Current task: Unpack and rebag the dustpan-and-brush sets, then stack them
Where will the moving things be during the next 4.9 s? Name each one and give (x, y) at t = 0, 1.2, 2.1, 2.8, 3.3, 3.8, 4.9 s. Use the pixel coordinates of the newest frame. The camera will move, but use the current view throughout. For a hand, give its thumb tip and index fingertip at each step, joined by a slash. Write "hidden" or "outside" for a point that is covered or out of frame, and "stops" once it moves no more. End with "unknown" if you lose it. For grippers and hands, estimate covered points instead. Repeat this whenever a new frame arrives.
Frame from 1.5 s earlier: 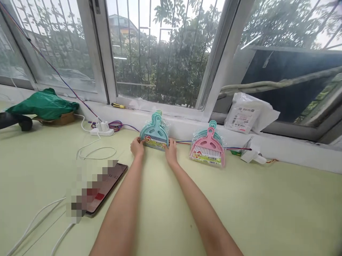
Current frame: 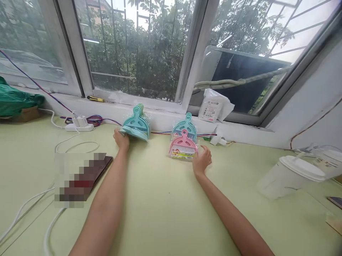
pink dustpan: (183, 146) (182, 147) (186, 146) (180, 165) (175, 159) (185, 163) (193, 160)
pink brush with white bristles: (183, 144) (183, 145) (186, 144) (178, 164) (172, 158) (180, 163) (192, 159)
clear plastic bag: (183, 148) (183, 148) (188, 148) (190, 181) (185, 176) (199, 186) (122, 153)
colorful paper label: (182, 154) (181, 156) (185, 155) (190, 184) (189, 174) (203, 180) (195, 179)
left hand: (125, 133)/(118, 128) (139, 133)/(137, 134) (144, 138)/(143, 140) (178, 174)/(176, 169) (177, 170)/(173, 159) (176, 170)/(180, 169) (120, 154)/(118, 149)
right hand: (196, 152)/(199, 146) (195, 154)/(199, 148) (199, 154)/(207, 148) (203, 174)/(201, 169) (194, 175)/(192, 172) (202, 176)/(200, 175) (207, 169)/(216, 177)

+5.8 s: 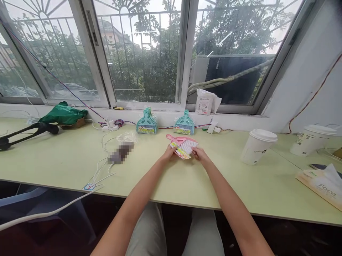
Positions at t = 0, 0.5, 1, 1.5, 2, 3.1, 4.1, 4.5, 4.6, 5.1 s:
pink dustpan: (183, 145) (178, 141) (178, 146) (183, 144) (183, 144) (169, 154) (190, 155) (194, 159) stops
pink brush with white bristles: (183, 144) (176, 142) (178, 145) (181, 148) (179, 148) (199, 157) (192, 154) (194, 158) stops
colorful paper label: (181, 152) (183, 146) (225, 151) stops
left hand: (177, 144)/(177, 143) (170, 140)/(169, 139) (171, 140)/(173, 139) (178, 142)/(180, 139) (177, 144)/(180, 138) (159, 145)/(159, 146) (180, 154)/(183, 151) (180, 155)/(182, 155) (181, 154)/(181, 156) (198, 185)/(202, 184)
right hand: (191, 145)/(193, 150) (185, 153)/(187, 151) (204, 143)/(208, 142) (185, 144)/(185, 143) (185, 142)/(186, 144) (196, 151)/(199, 152) (187, 152)/(187, 153) (186, 155)/(186, 155) (186, 156)/(186, 156) (189, 153)/(188, 152)

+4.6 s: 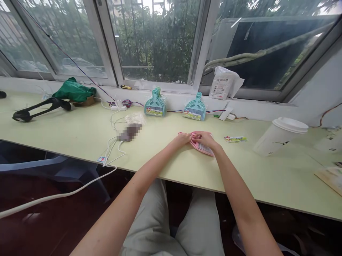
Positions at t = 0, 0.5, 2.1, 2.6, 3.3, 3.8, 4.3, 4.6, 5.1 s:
pink dustpan: (201, 144) (201, 144) (202, 142) (202, 142) (202, 142) (202, 142) (203, 139) (194, 134) (192, 128)
pink brush with white bristles: (200, 143) (200, 144) (201, 141) (201, 141) (201, 141) (201, 141) (203, 138) (193, 133) (190, 126)
colorful paper label: (236, 139) (236, 139) (229, 135) (229, 135) (226, 135) (218, 129) (215, 129) (206, 129) (201, 128)
left hand: (188, 139)/(189, 140) (205, 169)/(209, 169) (209, 236)/(214, 231) (211, 237)/(217, 225) (214, 244)/(214, 237) (218, 204)/(224, 197) (201, 136)/(198, 138) (192, 128)/(189, 126) (195, 130)/(191, 126)
right hand: (194, 140)/(194, 141) (198, 138)/(196, 137) (224, 139)/(221, 136) (222, 139)/(221, 136) (221, 138)/(222, 136) (216, 129)/(217, 126) (210, 131)/(210, 131) (205, 129)/(204, 127) (194, 132)/(193, 129)

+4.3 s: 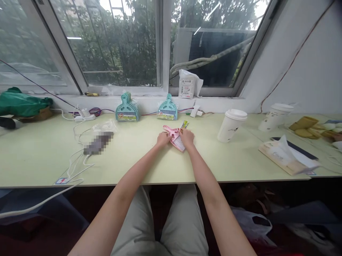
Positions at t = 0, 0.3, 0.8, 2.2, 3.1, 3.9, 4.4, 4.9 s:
pink dustpan: (176, 139) (167, 135) (164, 129) (168, 131) (160, 137) (162, 130) (161, 127) (162, 125)
pink brush with white bristles: (176, 137) (167, 134) (163, 128) (166, 128) (158, 136) (161, 129) (160, 125) (161, 123)
clear plastic bag: (105, 127) (105, 127) (105, 127) (108, 129) (133, 130) (148, 121) (151, 120) (155, 122)
colorful paper label: (183, 127) (174, 129) (167, 129) (167, 133) (157, 138) (159, 133) (157, 130) (158, 129)
left hand: (173, 136)/(170, 139) (163, 130)/(161, 128) (165, 131)/(162, 128) (128, 132)/(128, 129) (135, 132)/(137, 132) (151, 128)/(148, 122) (153, 128)/(155, 126) (155, 129)/(158, 126)
right hand: (180, 130)/(180, 130) (175, 129)/(175, 127) (165, 133)/(164, 131) (172, 133)/(174, 130) (166, 137)/(165, 134) (166, 133)/(167, 130) stops

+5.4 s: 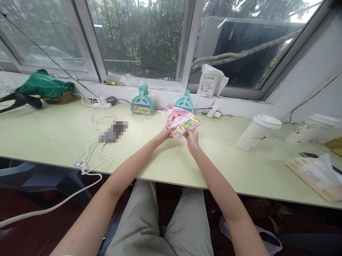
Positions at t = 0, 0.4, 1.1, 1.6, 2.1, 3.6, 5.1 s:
pink dustpan: (181, 120) (180, 121) (187, 118) (182, 119) (183, 117) (175, 125) (181, 119)
pink brush with white bristles: (179, 118) (179, 119) (186, 115) (180, 116) (181, 115) (173, 123) (180, 117)
clear plastic bag: (176, 118) (177, 119) (184, 113) (179, 117) (180, 116) (174, 124) (181, 123)
left hand: (178, 128)/(179, 122) (175, 129)/(169, 118) (180, 128)/(163, 112) (175, 127)/(178, 122) (181, 131)/(183, 130) (173, 122)/(169, 117) (178, 128)/(178, 125)
right hand: (186, 127)/(188, 125) (185, 128)/(188, 125) (189, 126)/(193, 124) (184, 127)/(187, 125) (185, 127)/(188, 125) (177, 130)/(179, 128) (185, 128)/(187, 125)

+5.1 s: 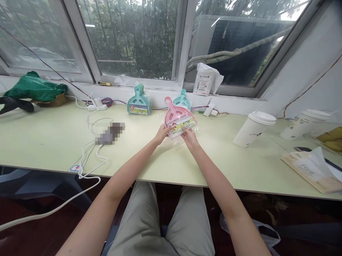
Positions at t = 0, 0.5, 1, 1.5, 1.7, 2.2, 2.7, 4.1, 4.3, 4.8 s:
pink dustpan: (178, 119) (172, 120) (168, 123) (172, 128) (176, 126) (166, 118) (138, 109) (135, 102) stops
pink brush with white bristles: (177, 117) (171, 118) (167, 121) (172, 126) (176, 123) (167, 115) (139, 107) (134, 101) stops
clear plastic bag: (178, 122) (173, 123) (168, 125) (172, 130) (176, 127) (165, 119) (139, 112) (135, 104) stops
colorful paper label: (181, 128) (175, 127) (171, 129) (173, 136) (176, 131) (166, 125) (140, 117) (138, 110) stops
left hand: (176, 127)/(175, 125) (169, 127)/(170, 123) (165, 128)/(168, 127) (170, 132)/(172, 131) (170, 127)/(168, 121) (157, 121)/(157, 118) (133, 117)/(132, 116) (132, 107)/(129, 102) (134, 107)/(133, 103) (140, 112)/(142, 111)
right hand: (182, 127)/(184, 124) (187, 126)/(186, 126) (187, 128)/(183, 127) (186, 131)/(189, 124) (189, 129)/(191, 126) (174, 128)/(179, 121) (152, 119)/(150, 113) (158, 107)/(161, 102) (184, 109)/(188, 108) (187, 114)/(189, 113)

